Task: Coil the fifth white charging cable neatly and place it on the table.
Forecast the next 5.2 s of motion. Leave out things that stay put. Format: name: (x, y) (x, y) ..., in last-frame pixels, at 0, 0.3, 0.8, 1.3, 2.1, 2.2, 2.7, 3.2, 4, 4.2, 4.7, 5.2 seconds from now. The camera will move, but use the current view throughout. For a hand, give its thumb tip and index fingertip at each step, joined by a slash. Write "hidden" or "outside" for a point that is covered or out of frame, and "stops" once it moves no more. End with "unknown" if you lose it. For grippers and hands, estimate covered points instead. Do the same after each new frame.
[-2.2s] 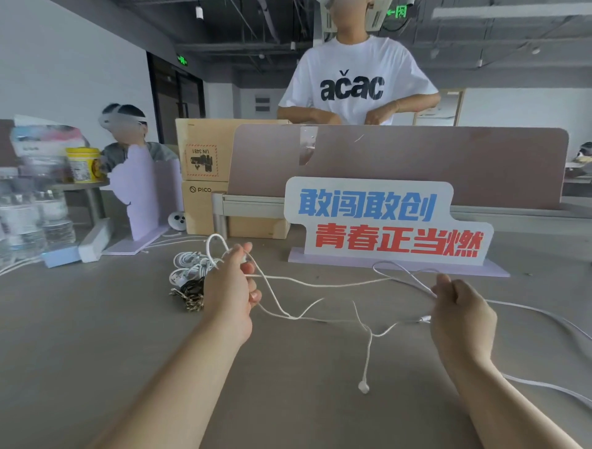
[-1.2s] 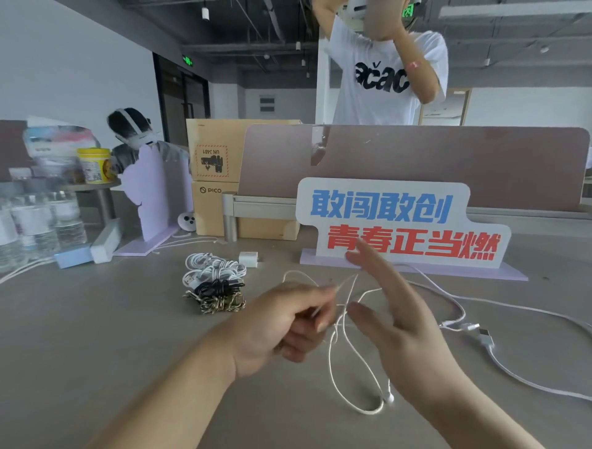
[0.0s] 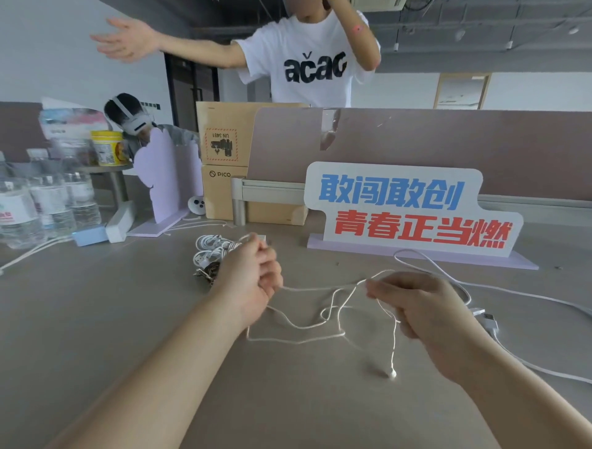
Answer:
thin white charging cable: (301, 292) (343, 301) (347, 305) (348, 295) (294, 261) (293, 259) (298, 280) (343, 281) (277, 286) (323, 281) (350, 330) (307, 264)
white wired earphones: (384, 310) (393, 342) (396, 343) (398, 336) (365, 362) (366, 361) (381, 383) stops
left hand: (261, 238)/(261, 246) (374, 305)/(355, 314) (373, 304)/(376, 343) (347, 266)/(355, 307) (269, 230)/(310, 243) (263, 229)/(299, 244) (308, 250)/(307, 275) (349, 270)/(351, 311) (263, 238)/(279, 252) (327, 265)/(331, 302) (372, 318)/(359, 361) (306, 244)/(326, 267)
right hand: (365, 286)/(369, 299) (364, 287)/(364, 287) (359, 283)/(363, 288) (366, 276)/(367, 302) (367, 286)/(390, 325) (362, 287)/(397, 324) (363, 283)/(417, 302) (369, 278)/(391, 306) (373, 290)/(385, 312) (366, 288)/(372, 294) (365, 291)/(372, 302) (340, 312)/(339, 334)

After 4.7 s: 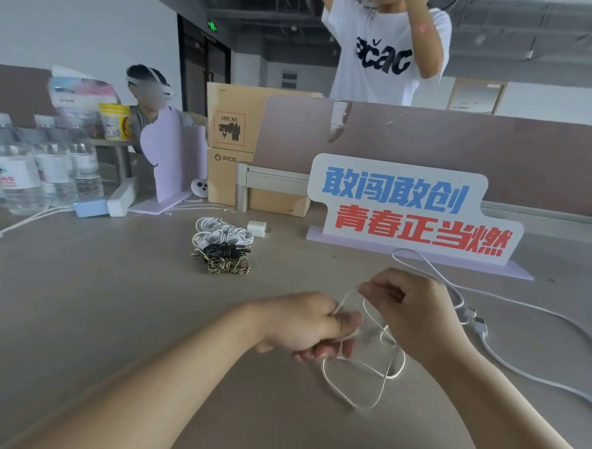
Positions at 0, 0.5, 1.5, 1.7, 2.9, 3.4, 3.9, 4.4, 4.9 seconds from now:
thin white charging cable: (342, 319) (305, 252) (335, 266) (308, 269) (326, 287) (303, 264) (359, 302) (342, 275) (334, 265)
left hand: (365, 310)/(348, 350) (306, 233)/(324, 257) (332, 245)/(356, 263) (310, 253)/(312, 271) (302, 269)/(328, 263) (295, 268)/(308, 257) (367, 277)/(376, 266) (340, 248)/(349, 271) (333, 254)/(336, 266)
right hand: (360, 284)/(366, 295) (333, 302)/(331, 322) (351, 293)/(358, 321) (334, 310)/(348, 327) (340, 293)/(355, 317) (323, 305)/(351, 325) (368, 274)/(367, 288) (351, 277)/(350, 295) (348, 283)/(344, 278)

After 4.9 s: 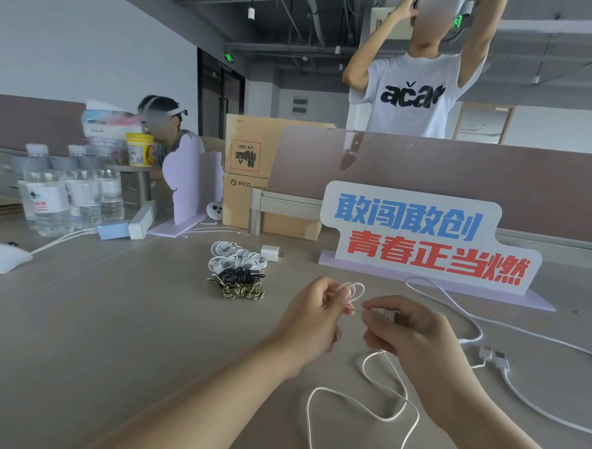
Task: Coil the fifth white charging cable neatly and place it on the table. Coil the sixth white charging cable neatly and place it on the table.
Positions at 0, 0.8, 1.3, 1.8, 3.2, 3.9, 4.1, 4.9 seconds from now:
thin white charging cable: (350, 296) (338, 294) (363, 318) (360, 317) (367, 329) (204, 310) (216, 307) (222, 297)
white wired earphones: (375, 412) (375, 412) (375, 412) (375, 412) (375, 412) (375, 412) (375, 412) outside
left hand: (349, 284)/(352, 296) (339, 281)/(348, 286) (368, 303)/(386, 312) (361, 302)/(372, 287) (362, 316)/(366, 331) (211, 301)/(197, 299) (213, 299)/(191, 309) (340, 391)/(310, 405)
right hand: (364, 315)/(361, 310) (372, 301)/(359, 294) (374, 299)/(377, 318) (361, 314)/(356, 309) (382, 318)/(383, 307) (212, 314)/(217, 313) (240, 306)/(236, 298) (381, 343)/(360, 338)

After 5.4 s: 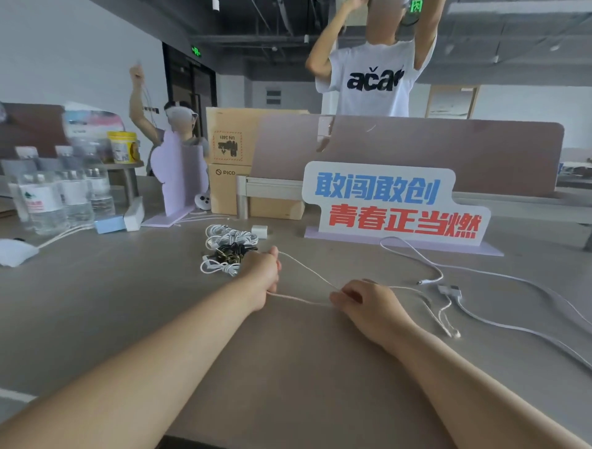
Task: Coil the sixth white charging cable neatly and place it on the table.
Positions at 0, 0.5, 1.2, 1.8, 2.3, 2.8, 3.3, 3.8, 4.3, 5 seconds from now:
white wired earphones: (319, 289) (333, 260) (330, 241) (324, 255) (330, 260) (307, 248) (314, 247) (322, 252) (329, 243) (311, 258)
thick white USB cable: (481, 273) (481, 273) (466, 266) (466, 262) (455, 258) stops
left hand: (272, 252)/(279, 258) (275, 250)/(280, 246) (300, 230)/(304, 254) (277, 241)/(277, 219) (309, 249)/(319, 247) (357, 285)/(344, 302) (316, 269)/(323, 268) (305, 250)/(310, 257) (315, 232)/(330, 258) (278, 218)/(287, 231)
right hand: (332, 292)/(339, 303) (348, 276)/(358, 291) (349, 270)/(365, 284) (372, 259)/(362, 269) (368, 254)/(346, 268) (350, 255)/(337, 264) (350, 262)/(351, 277) (374, 261)/(376, 244) (340, 255)/(341, 267) (329, 264)/(341, 290)

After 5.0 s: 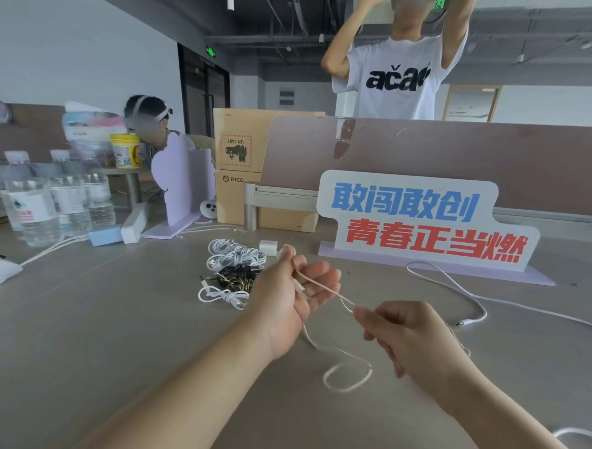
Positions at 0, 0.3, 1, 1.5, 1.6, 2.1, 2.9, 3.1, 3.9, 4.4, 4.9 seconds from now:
white wired earphones: (333, 310) (337, 324) (362, 343) (319, 300) (323, 313) (357, 331) (303, 299) (311, 311) (296, 289) (363, 331) (308, 283)
left hand: (290, 244)/(301, 265) (318, 274)/(315, 286) (361, 296)/(366, 337) (278, 247)/(297, 262) (291, 255)/(305, 274) (385, 309)/(370, 352) (287, 255)/(303, 269) (319, 271)/(330, 294) (286, 245)/(304, 260) (385, 319)/(377, 363) (305, 249)/(335, 262)
right hand: (354, 309)/(370, 344) (374, 312)/(369, 320) (372, 298)/(379, 319) (367, 305)/(393, 335) (376, 308)/(382, 324) (372, 309)/(372, 314) (377, 299)/(380, 309) (366, 311)/(369, 312) (364, 310)/(385, 340) (367, 308)/(373, 311) (367, 303)/(371, 327)

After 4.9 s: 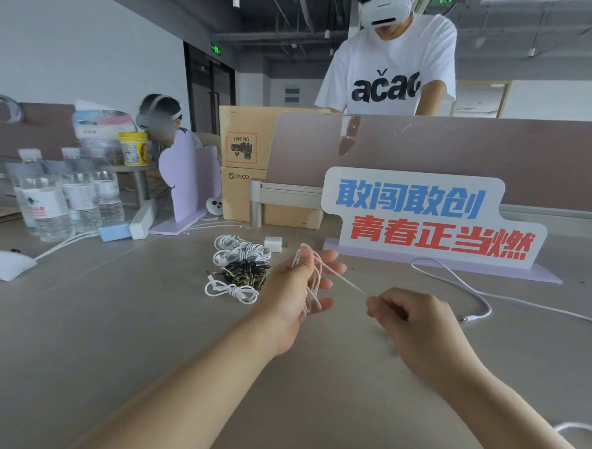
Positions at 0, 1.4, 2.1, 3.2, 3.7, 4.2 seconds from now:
white wired earphones: (312, 278) (332, 301) (330, 304) (349, 300) (339, 308) (374, 308)
left hand: (310, 244)/(339, 256) (337, 287)/(354, 290) (324, 289)/(328, 298) (330, 291)/(343, 296) (335, 297)/(341, 303) (364, 289)/(373, 291)
right hand: (371, 297)/(374, 321) (359, 320)/(352, 339) (329, 338)/(360, 353) (362, 323)/(355, 344) (339, 332)/(356, 345) (376, 305)/(365, 316)

